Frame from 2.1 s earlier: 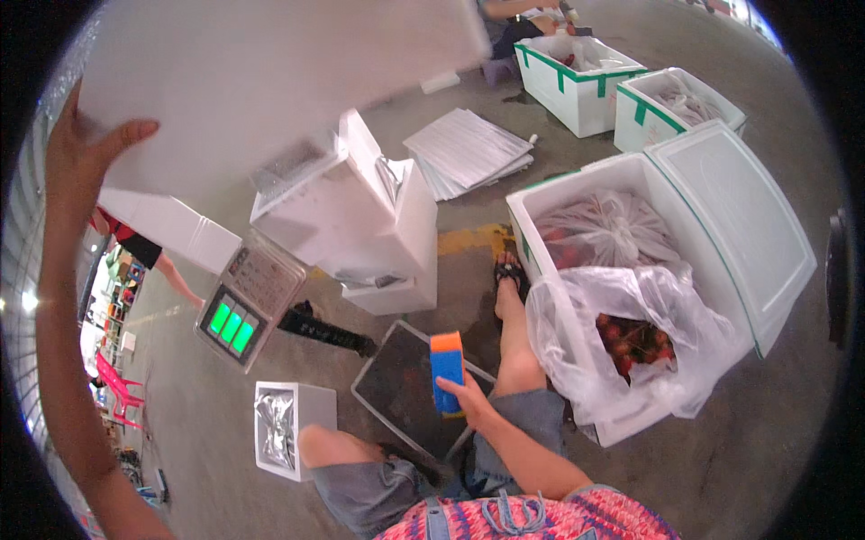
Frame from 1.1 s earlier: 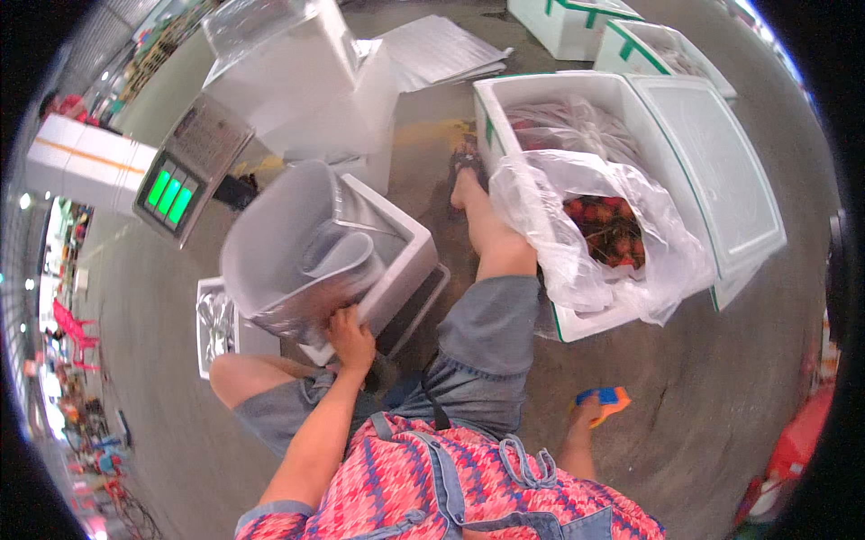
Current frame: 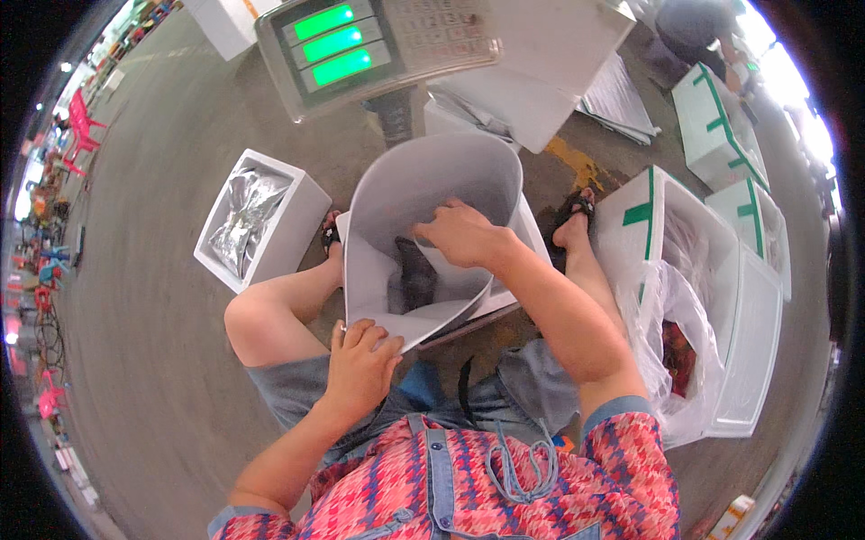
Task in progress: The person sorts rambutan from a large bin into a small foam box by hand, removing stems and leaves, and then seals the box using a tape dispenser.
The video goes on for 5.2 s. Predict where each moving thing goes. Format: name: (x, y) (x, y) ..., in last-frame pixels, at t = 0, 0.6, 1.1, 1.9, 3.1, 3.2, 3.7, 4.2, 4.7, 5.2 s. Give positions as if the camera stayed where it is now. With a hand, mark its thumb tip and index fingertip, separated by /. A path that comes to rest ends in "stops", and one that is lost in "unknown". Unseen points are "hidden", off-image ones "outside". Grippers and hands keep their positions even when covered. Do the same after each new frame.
silver foil liner bag: (430, 236) (427, 223) (447, 236) (446, 268) (435, 248) (435, 240) (441, 252) (447, 246) (470, 243) (455, 251)
dark ice pack: hidden (462, 236) (462, 236) (462, 236) (462, 236) (462, 236) (462, 236) (473, 251) (451, 253) (475, 242)
left hand: (394, 359)/(397, 348) (363, 314)/(364, 305) (396, 348)/(378, 340) (403, 353)/(390, 345) (376, 315)/(364, 319) (360, 300)/(347, 305) (367, 336)/(348, 320) (466, 254)/(487, 247) (424, 267)/(467, 236) (476, 259)/(496, 248)
right hand: (444, 235)/(417, 222) (501, 276)/(489, 268) (459, 293)/(475, 281) (416, 298)/(428, 246) (453, 297)/(455, 293) (474, 313)/(471, 303) (548, 292)/(524, 278) (520, 327)/(514, 318) (534, 304)/(532, 287) (515, 310)/(514, 298)

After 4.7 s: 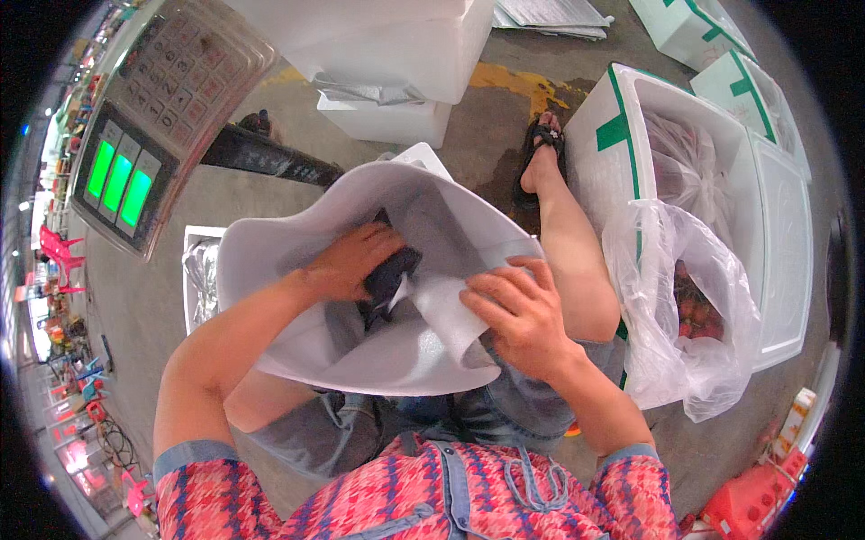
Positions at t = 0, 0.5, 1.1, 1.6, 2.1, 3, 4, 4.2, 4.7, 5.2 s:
silver foil liner bag: (378, 277) (376, 285) (339, 256) (357, 265) (354, 266) (353, 267) (351, 272) (357, 274) (346, 289) (346, 289)
dark ice pack: (391, 267) (429, 229) (430, 222) (430, 222) (430, 222) (430, 222) (430, 222) (430, 222) (430, 222) hidden
red rambutan sprig: hidden hidden hidden hidden hidden (680, 300) (699, 289) (701, 337) (748, 412) (258, 456)
left hand: (372, 288)/(403, 240) (437, 248)/(456, 227) (378, 255)/(391, 227) (377, 374)/(392, 357) (376, 393)/(387, 381) (400, 413)/(408, 405) (439, 433)/(450, 427) (443, 442)/(454, 438) (427, 470)/(447, 474) (272, 395)/(238, 365)
right hand: (484, 320)/(473, 303) (469, 325)/(459, 316) (688, 322)/(682, 324) (663, 304)/(672, 280) (664, 297)/(666, 272) (685, 297)/(685, 301) (732, 305)/(732, 314) (745, 337)/(741, 343) unknown

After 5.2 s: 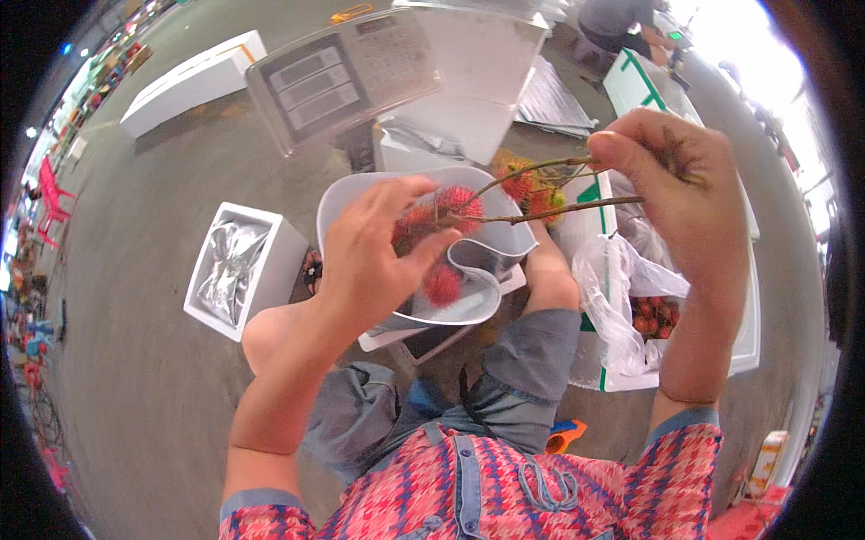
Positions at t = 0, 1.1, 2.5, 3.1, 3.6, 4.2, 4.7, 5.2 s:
red rambutan sprig: (487, 209) (443, 236) (499, 253) (476, 252) (461, 276) (473, 251) (466, 248) (472, 275)
left hand: (444, 230)/(438, 198) (331, 181)/(332, 182) (460, 273)/(469, 256) (437, 251)/(435, 248) (419, 238)/(426, 255) (412, 271)/(408, 259) (424, 235)/(427, 229) (413, 221)/(427, 226)
right hand: (598, 143)/(595, 154) (519, 242)/(529, 248) (534, 215)/(538, 223) (499, 241)/(510, 246) (453, 279)/(461, 279) (495, 235)/(501, 241) (500, 239)/(505, 246) (525, 278)/(530, 282)

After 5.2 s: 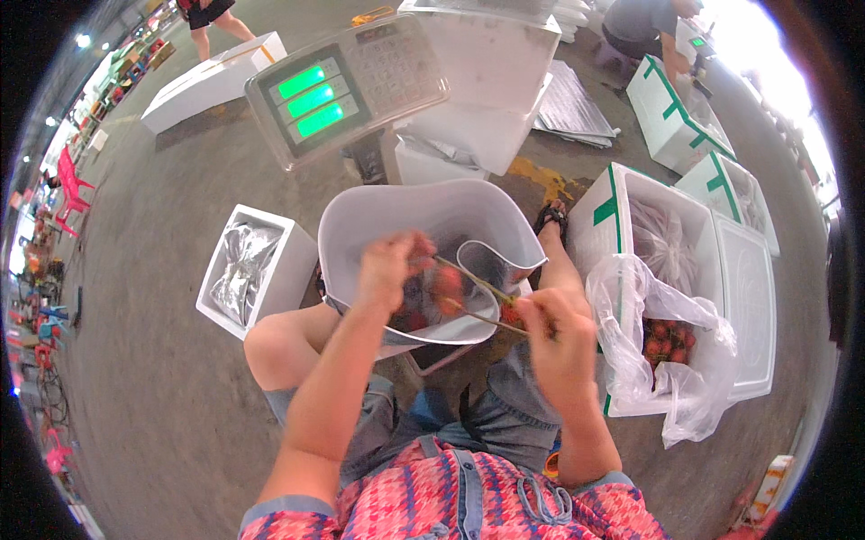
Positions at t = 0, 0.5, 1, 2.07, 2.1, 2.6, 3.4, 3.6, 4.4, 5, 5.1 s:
silver foil liner bag: (426, 259) (426, 259) (426, 259) (426, 259) (426, 259) (426, 259) (431, 252) (429, 253) (443, 253) (451, 252) (451, 253)
red rambutan sprig: (473, 294) (532, 286) (501, 265) hidden hidden hidden hidden hidden hidden hidden hidden
orange-red rambutan bunch: hidden hidden hidden hidden hidden hidden hidden (645, 337) (671, 346) (710, 359) (720, 359)
left hand: (419, 234)/(433, 240) (503, 306)/(520, 277) (505, 281)/(529, 261) (410, 267)/(415, 259) (410, 266)/(417, 255) (412, 286)/(428, 266) (431, 310)/(444, 291) (418, 315)/(428, 296) (429, 320)/(443, 301) (464, 326)/(476, 312) (470, 328)/(483, 314)
right hand: (524, 303)/(530, 306) (656, 234)/(623, 260) (585, 203)/(555, 224) (799, 407)/(809, 402) (796, 405)/(806, 400) (633, 353)/(638, 322) (624, 336)/(625, 338) (647, 350)/(648, 349) (697, 359)/(694, 354) (761, 381)/(757, 380) (776, 383)/(772, 384)

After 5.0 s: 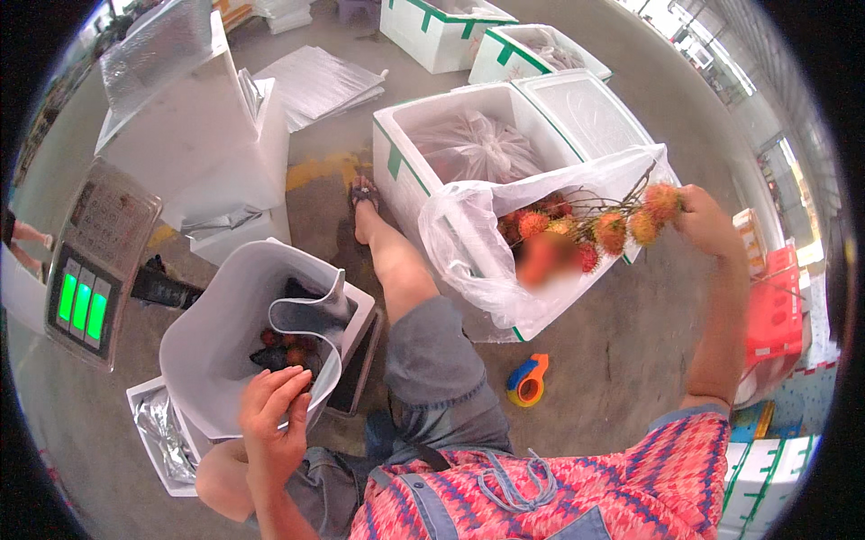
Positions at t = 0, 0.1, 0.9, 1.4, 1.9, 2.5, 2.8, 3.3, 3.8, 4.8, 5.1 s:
silver foil liner bag: (253, 337) (253, 339) (259, 351) (260, 351) (242, 358) stops
orange-red rambutan bunch: (588, 227) (598, 220) (286, 226) (283, 351) (265, 351) (266, 358) (273, 355) (293, 348) (272, 346) (269, 362) (267, 354)
left hand: (304, 395)/(303, 377) (310, 393)/(310, 375) (352, 421)/(334, 401) (355, 428)/(333, 403) (277, 370)/(265, 348) (261, 364)/(255, 351) (278, 344)/(274, 329) (307, 374)/(306, 364) (273, 372)/(272, 370) (214, 348)/(221, 342) (194, 349)/(198, 337)
right hand: (663, 210)/(658, 209) (683, 202)/(680, 204) (357, 87)/(333, 33) (314, 305)/(308, 302) (293, 344)/(279, 335) (285, 365)/(283, 359) (263, 356)/(260, 353) (297, 328)/(304, 314) (283, 314)/(278, 302) (286, 344)/(285, 327) (309, 334)/(309, 316)

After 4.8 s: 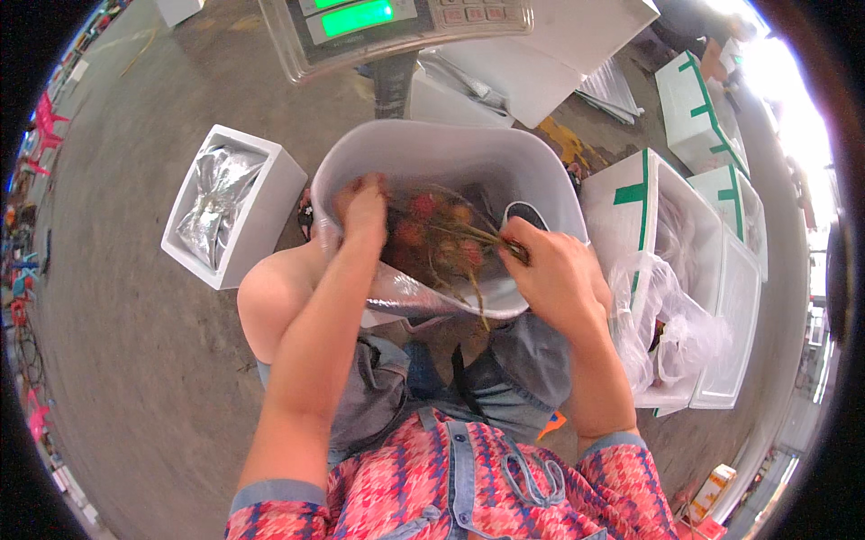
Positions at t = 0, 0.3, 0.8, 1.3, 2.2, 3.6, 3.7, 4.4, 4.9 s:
orange-red rambutan bunch: (446, 240) (464, 236) (484, 244) (487, 242) (465, 221) (482, 235) (469, 230) (495, 322) (498, 205)
left hand: (386, 172)/(394, 173) (384, 156)/(401, 151) (468, 239)/(488, 218) (471, 226)/(477, 215) (435, 192)/(436, 185) (468, 228)/(471, 228) (452, 212)/(455, 213) (383, 197)/(382, 190) (434, 182)/(443, 171)
right hand: (507, 251)/(515, 236) (529, 263)/(537, 248) (532, 272)/(539, 260) (532, 238)/(540, 230) (493, 194)/(496, 198) (525, 214)/(523, 209) (514, 227)/(516, 217) (602, 334)/(602, 321) (576, 261)/(585, 243)

